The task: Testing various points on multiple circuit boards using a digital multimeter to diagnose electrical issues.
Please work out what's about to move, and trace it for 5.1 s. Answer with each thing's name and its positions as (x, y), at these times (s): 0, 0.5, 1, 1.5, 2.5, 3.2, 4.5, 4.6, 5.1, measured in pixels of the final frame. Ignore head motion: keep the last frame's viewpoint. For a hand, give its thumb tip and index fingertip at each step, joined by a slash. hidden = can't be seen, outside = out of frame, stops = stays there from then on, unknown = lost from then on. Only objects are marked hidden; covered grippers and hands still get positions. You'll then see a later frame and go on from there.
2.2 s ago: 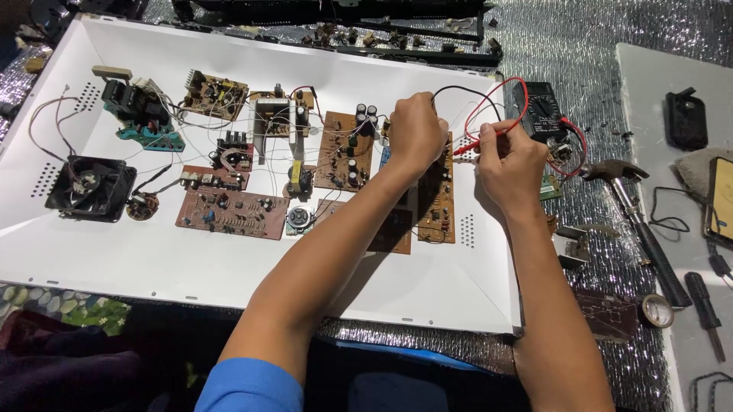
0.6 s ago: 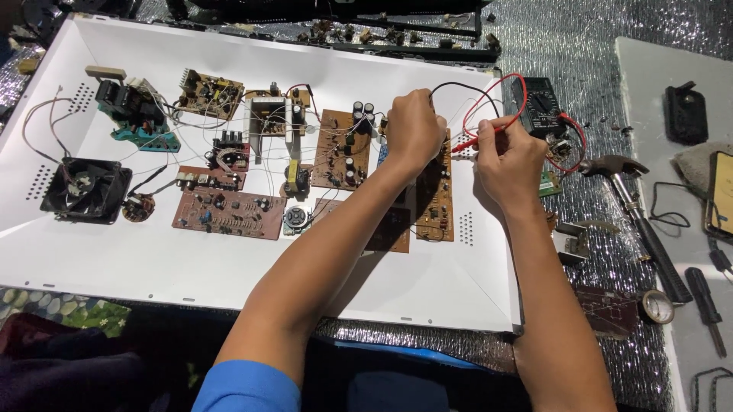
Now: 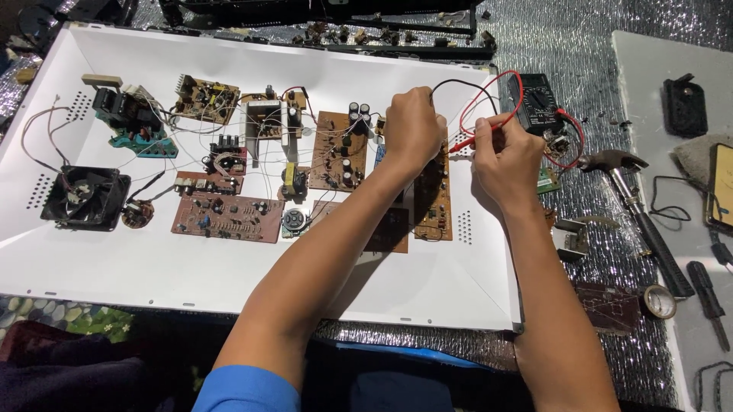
black multimeter probe: (432, 104) (442, 99) (458, 108) (442, 109) (444, 111) (443, 111) (436, 108) (435, 109) (427, 112)
left hand: (430, 121)/(429, 116) (431, 109)/(433, 112) (453, 124)/(451, 113) (437, 123)/(438, 112) (440, 127)/(441, 113) (440, 126)/(440, 110) (431, 124)/(433, 114) (433, 124)/(432, 114) (433, 123)/(427, 121)

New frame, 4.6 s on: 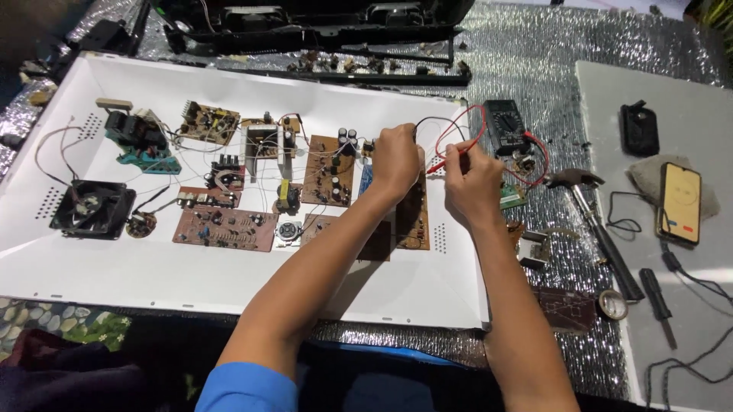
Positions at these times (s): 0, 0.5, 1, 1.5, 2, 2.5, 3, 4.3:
black multimeter probe: (415, 137) (407, 141) (403, 149) stops
left hand: (413, 150)/(412, 141) (412, 150)/(407, 148) (411, 159)/(405, 157) (412, 156)/(407, 155) (412, 156)/(407, 155) (408, 157)/(405, 160) (412, 158)/(407, 165) (410, 160)/(407, 166)

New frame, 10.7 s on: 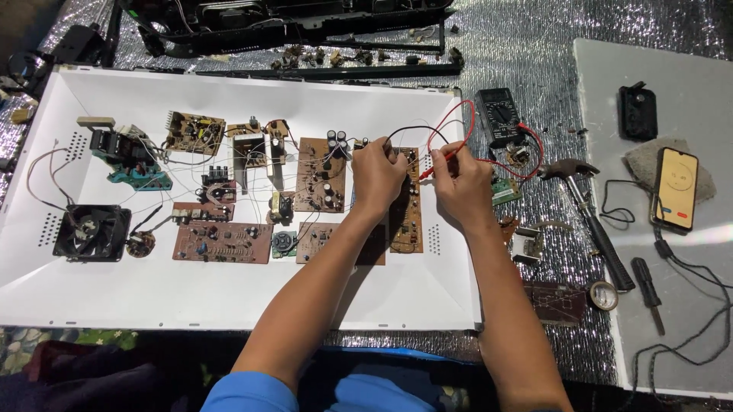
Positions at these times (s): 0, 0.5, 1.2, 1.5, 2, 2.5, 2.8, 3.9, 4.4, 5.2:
left hand: (397, 159)/(395, 167) (397, 157)/(393, 164) (393, 153)/(390, 161) (396, 152)/(392, 161) (395, 151)/(391, 160) (399, 149)/(395, 159) stops

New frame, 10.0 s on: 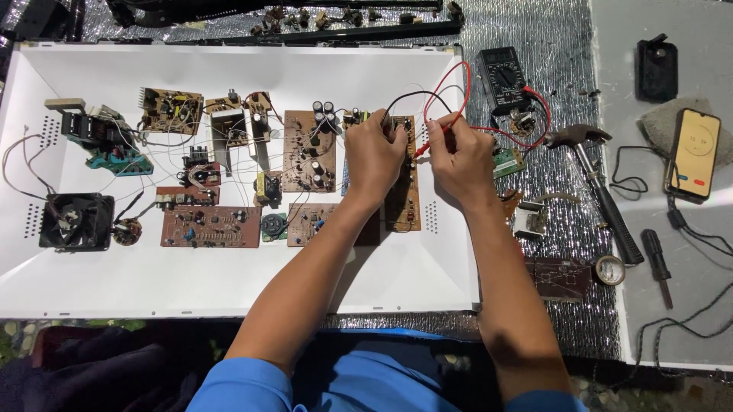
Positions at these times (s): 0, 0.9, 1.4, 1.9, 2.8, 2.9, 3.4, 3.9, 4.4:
red multimeter probe: (434, 137) (436, 138) (438, 152) (438, 155) (430, 157) stops
black multimeter probe: (387, 126) (382, 121) (382, 148) (381, 149) (383, 150) (384, 150) (381, 149) (381, 150) (376, 146)
left hand: (399, 131)/(395, 141) (398, 129)/(390, 139) (399, 147)/(388, 166) (395, 149)/(387, 165) (395, 150)/(390, 166) (393, 150)/(389, 166) (392, 151)/(387, 166) (393, 151)/(388, 165) (386, 149)/(381, 162)
right hand: (434, 122)/(433, 136) (434, 122)/(435, 135) (439, 143)/(439, 146) (438, 145)/(437, 148) (427, 148)/(429, 151) (426, 146)/(428, 151) (424, 150)/(425, 154) stops

